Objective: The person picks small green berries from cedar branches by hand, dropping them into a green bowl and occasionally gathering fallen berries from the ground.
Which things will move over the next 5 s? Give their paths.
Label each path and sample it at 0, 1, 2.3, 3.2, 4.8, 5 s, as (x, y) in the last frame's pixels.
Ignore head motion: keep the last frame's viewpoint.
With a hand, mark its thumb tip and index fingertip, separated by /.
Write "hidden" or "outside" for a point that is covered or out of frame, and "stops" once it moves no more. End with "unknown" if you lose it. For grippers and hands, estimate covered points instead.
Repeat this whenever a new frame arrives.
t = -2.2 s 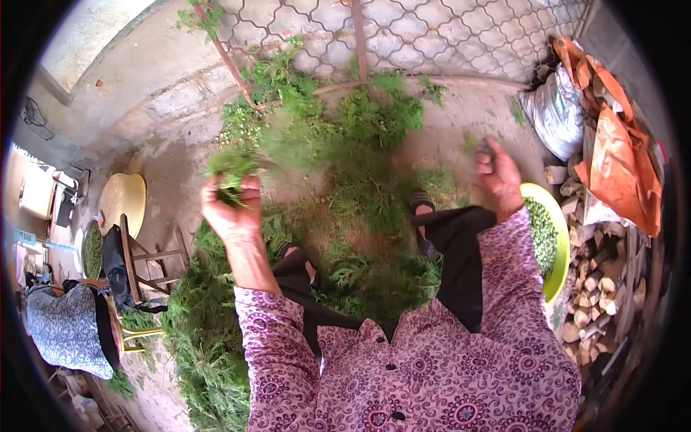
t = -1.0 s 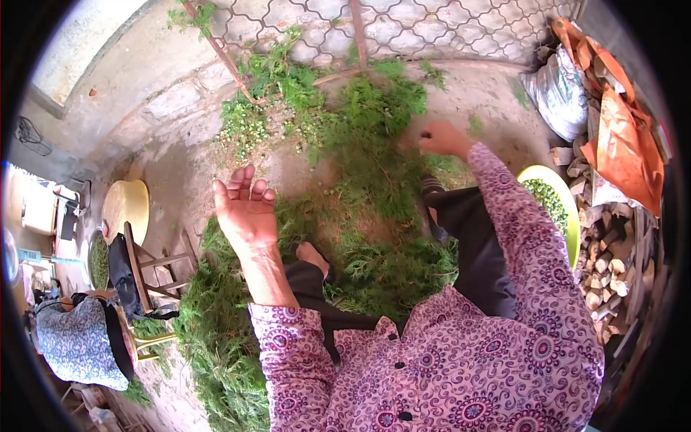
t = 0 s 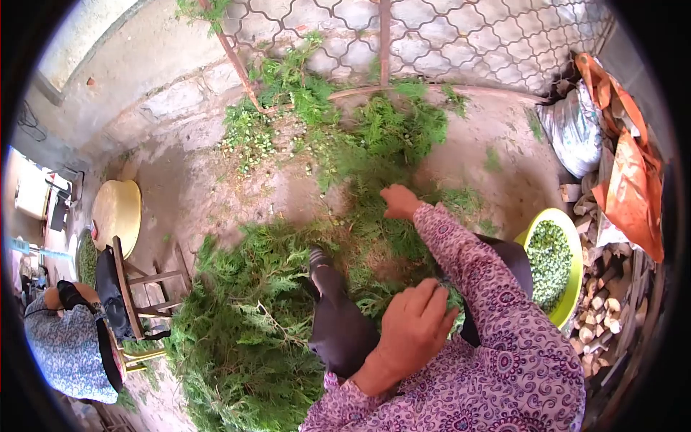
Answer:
flat green cedar branch: (376, 203) (420, 172) (439, 161) stops
left hand: (452, 312)/(446, 290) (410, 315)/(404, 296) (386, 322)/(381, 301) (384, 323)/(381, 301) unknown
right hand: (388, 213)/(386, 198) (434, 183)/(432, 179) (398, 228)/(406, 219) (398, 218)/(398, 217) (386, 226)/(389, 225) (386, 229)/(388, 227)

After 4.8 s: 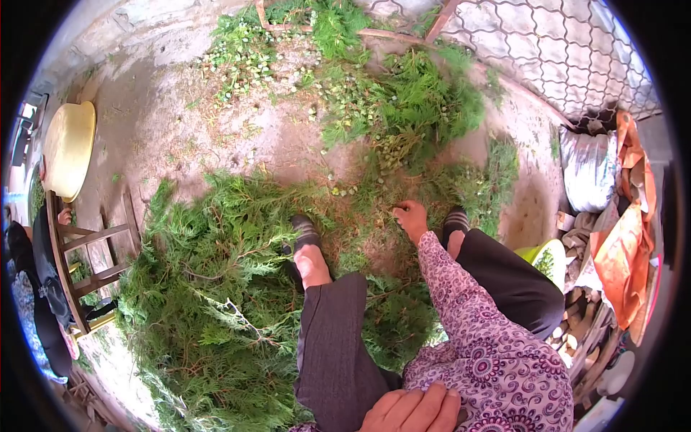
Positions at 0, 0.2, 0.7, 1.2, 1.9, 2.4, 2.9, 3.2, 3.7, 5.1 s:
handful of small green berries: (402, 210) (404, 213) (395, 219) (390, 218) (385, 220) (382, 221) (409, 211) (406, 216) (403, 225) (386, 178)
right hand: (396, 209)/(398, 208) (396, 214)/(398, 210) (392, 220)/(391, 212) (395, 210)/(392, 209) (388, 222)/(388, 226) (380, 222)/(384, 218) (414, 202)/(411, 201) (400, 221)/(400, 223) (397, 212)/(398, 215) (382, 181)/(386, 178)

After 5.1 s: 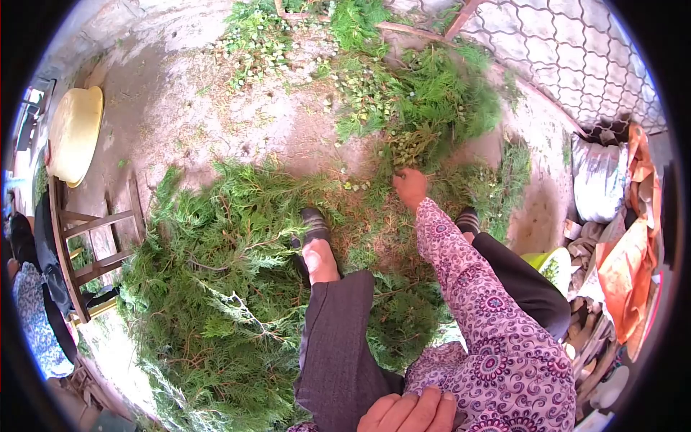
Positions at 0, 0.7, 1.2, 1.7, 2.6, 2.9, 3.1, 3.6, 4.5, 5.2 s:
handful of small green berries: hidden hidden hidden hidden (401, 190) (406, 194) (408, 197) (414, 204) (399, 178) (389, 191)
left hand: (444, 411)/(453, 397) (460, 427)/(469, 414) (467, 416)/(478, 399) (457, 409)/(472, 389) (456, 410)/(470, 388) (450, 407)/(463, 388) (446, 411)/(458, 393) (448, 412)/(460, 393) (450, 406)/(461, 387) (443, 409)/(454, 389)
right hand: (396, 178)/(400, 175) (562, 242)/(563, 239) (510, 187)/(510, 189) (403, 191)/(404, 183) (403, 179)/(400, 178) (384, 174)/(395, 182) (396, 193)/(404, 199) (403, 210)/(406, 206) (391, 179)/(394, 178) (382, 195)/(383, 193)

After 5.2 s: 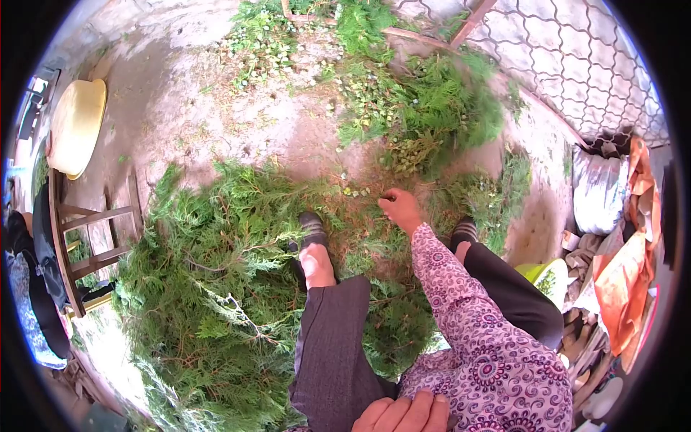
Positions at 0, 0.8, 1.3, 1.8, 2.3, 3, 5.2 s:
handful of small green berries: (389, 198) (386, 184) (385, 175) (389, 202) (368, 190) (368, 203) (361, 195)
right hand: (381, 202)/(383, 200) (385, 180)/(386, 178) (379, 181)/(386, 177) (388, 191)/(386, 190) (360, 194)/(366, 187) (364, 200)/(363, 197) (356, 196)/(360, 189)

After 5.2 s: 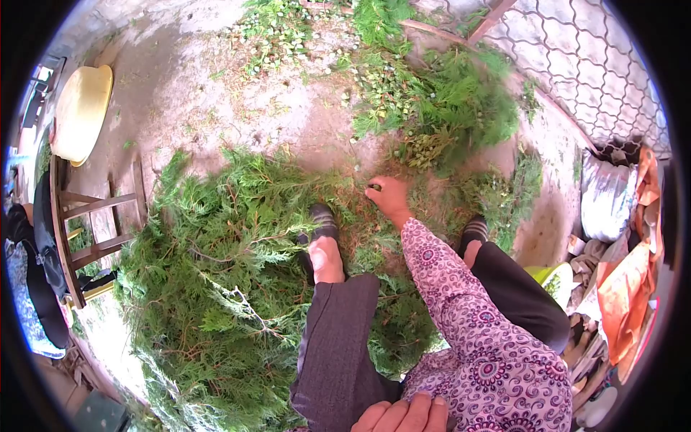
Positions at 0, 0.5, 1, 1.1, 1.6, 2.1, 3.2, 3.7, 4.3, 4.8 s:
handful of small green berries: (375, 188) (387, 193) (386, 192) (413, 189) hidden hidden hidden hidden hidden hidden
handful of small green berries: hidden hidden hidden hidden hidden hidden hidden (397, 175) (412, 187) (434, 190)
right hand: (369, 189)/(373, 182) (380, 196)/(381, 193) (383, 195)/(384, 190) (410, 193)/(410, 188) (558, 287)/(558, 285) (432, 175)/(435, 173) (355, 148)/(351, 136) (395, 162)/(392, 164) (407, 191)/(410, 188) (426, 192)/(429, 188)

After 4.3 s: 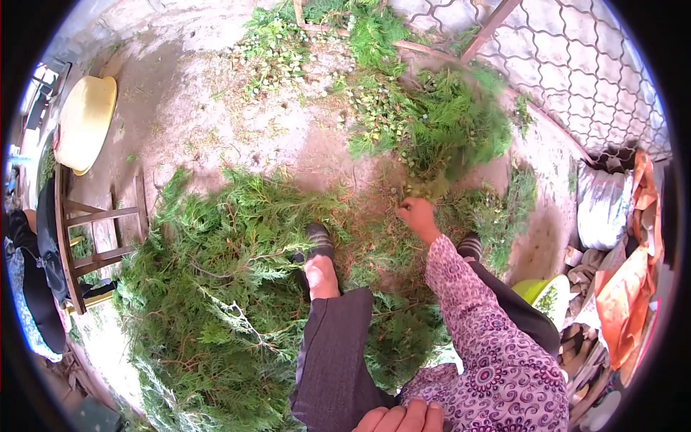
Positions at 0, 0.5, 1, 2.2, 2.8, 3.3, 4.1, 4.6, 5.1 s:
handful of small green berries: (406, 206) (427, 209) (421, 206) (417, 204) (421, 220) (414, 232) (404, 205) (397, 188) hidden
left hand: (406, 404)/(410, 386) (437, 418)/(443, 406) (438, 415)/(442, 404) (433, 412)/(441, 401) (436, 414)/(445, 401) (437, 416)/(441, 402) (434, 411)/(439, 398) (434, 411)/(440, 396) (469, 419)/(484, 398)
right hand: (401, 211)/(403, 208) (419, 211)/(422, 207) (416, 208)/(420, 203) (413, 203)/(417, 201) (419, 209)/(419, 204) (413, 224)/(411, 221) (403, 183)/(405, 182) (392, 189)/(397, 184) (501, 189)/(499, 189)

